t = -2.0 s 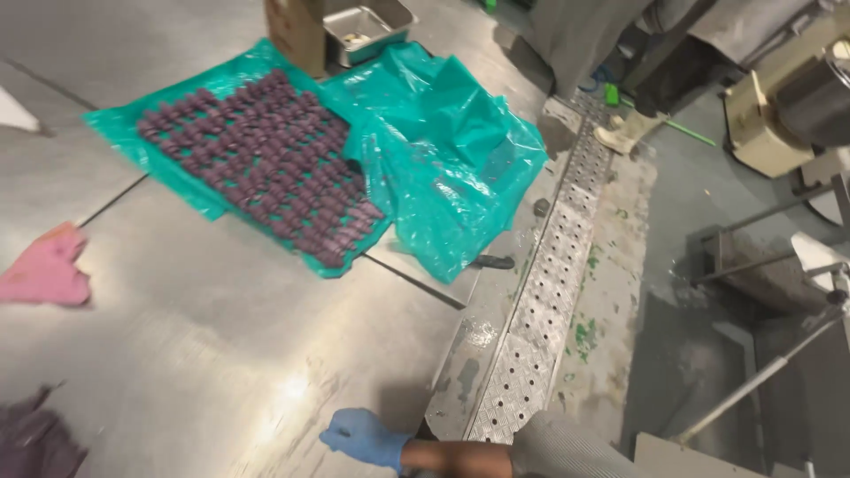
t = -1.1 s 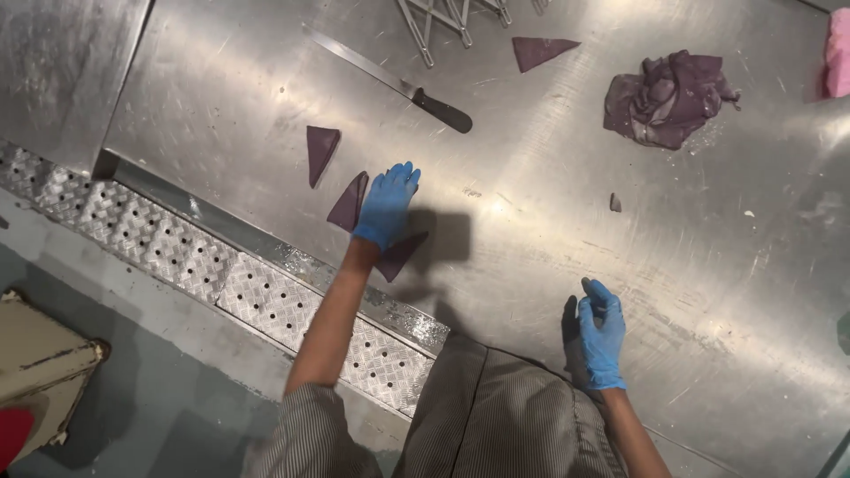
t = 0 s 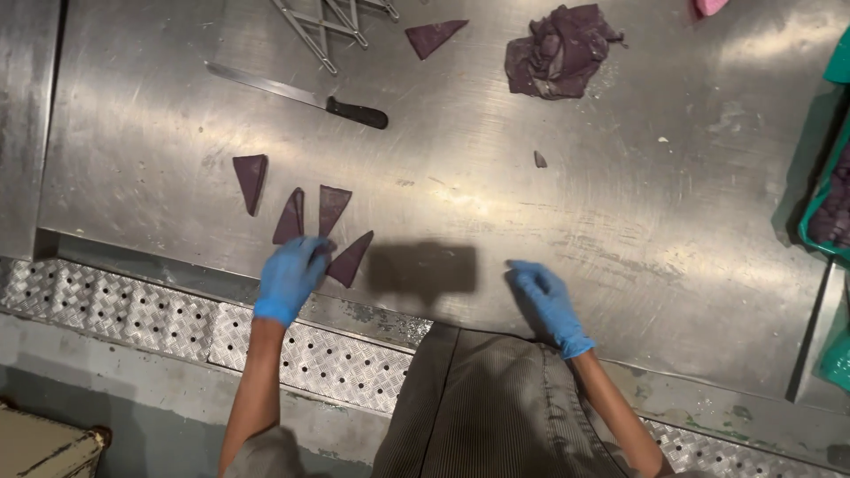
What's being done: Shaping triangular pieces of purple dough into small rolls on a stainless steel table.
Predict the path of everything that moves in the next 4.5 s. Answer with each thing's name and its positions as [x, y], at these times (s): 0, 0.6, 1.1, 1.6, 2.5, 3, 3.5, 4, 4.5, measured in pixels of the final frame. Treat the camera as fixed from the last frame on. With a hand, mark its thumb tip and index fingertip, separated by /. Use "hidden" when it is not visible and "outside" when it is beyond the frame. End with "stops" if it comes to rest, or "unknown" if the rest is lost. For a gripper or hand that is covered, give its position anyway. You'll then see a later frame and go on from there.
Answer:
purple dough triangle: [323, 250] [533, 287] [587, 296] [579, 318] [559, 287] [565, 279] [568, 270] [561, 286] [555, 290]
left hand: [324, 255]/[324, 244] [535, 346]/[545, 333] [571, 314]/[580, 302] [572, 330]/[570, 305] [555, 355]/[563, 310] [557, 356]/[565, 315] [556, 356]/[565, 311] [537, 323]/[547, 291] [522, 311]/[538, 306]
right hand: [517, 278]/[510, 266] [542, 303]/[524, 301] [588, 311]/[582, 298] [591, 298]/[557, 294] [564, 277]/[554, 273] [578, 237]/[569, 236] [600, 177]/[589, 179] [560, 341]/[573, 312] [567, 327]/[559, 314]

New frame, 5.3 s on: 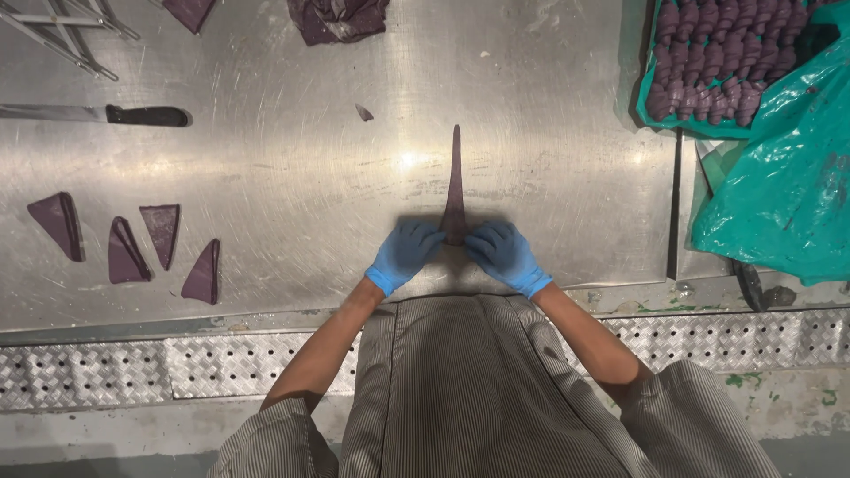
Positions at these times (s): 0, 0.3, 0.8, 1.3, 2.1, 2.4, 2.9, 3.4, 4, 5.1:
purple dough triangle: [454, 216] [457, 218] [457, 218] [455, 216] [454, 218] [455, 217] [457, 216] [457, 211] [456, 205] [463, 198]
left hand: [434, 249]/[441, 233] [440, 250]/[448, 234] [451, 243]/[445, 234] [448, 246]/[450, 231] [446, 244]/[448, 225] [447, 240]/[447, 221] [452, 235]/[453, 209] [451, 226]/[455, 208] [451, 218]/[455, 201] [455, 214]/[463, 195]
right hand: [472, 252]/[471, 238] [466, 254]/[467, 236] [460, 244]/[470, 235] [467, 242]/[462, 231] [463, 241]/[460, 226] [460, 241]/[462, 221] [462, 234]/[464, 219] [461, 228]/[465, 206] [460, 219]/[461, 202] [472, 210]/[467, 167]

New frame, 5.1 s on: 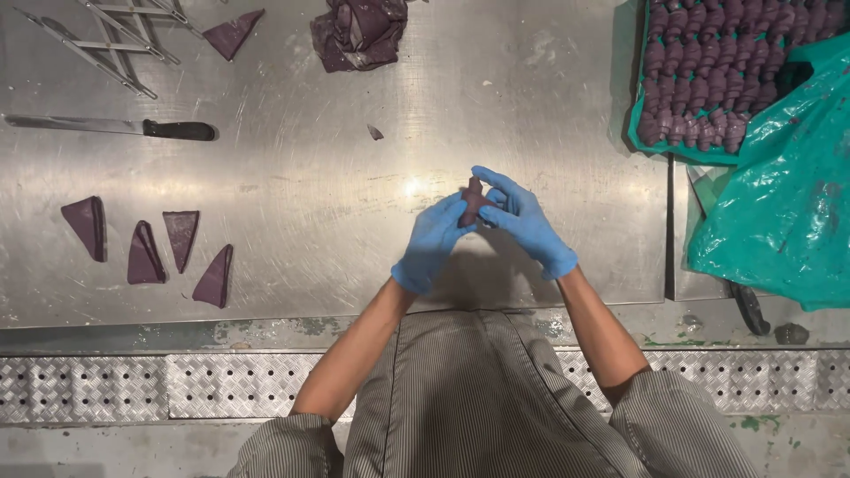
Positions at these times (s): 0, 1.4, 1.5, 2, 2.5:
purple dough triangle: [473, 202] [484, 212] [485, 213] [510, 217] [536, 218]
left hand: [465, 217]/[473, 200] [482, 224]/[495, 197] [480, 224]/[489, 193] [511, 231]/[521, 200] [534, 232]/[545, 199]
right hand: [481, 213]/[477, 173] [495, 223]/[489, 172] [501, 221]/[496, 172] [525, 226]/[523, 174] [551, 230]/[553, 176]

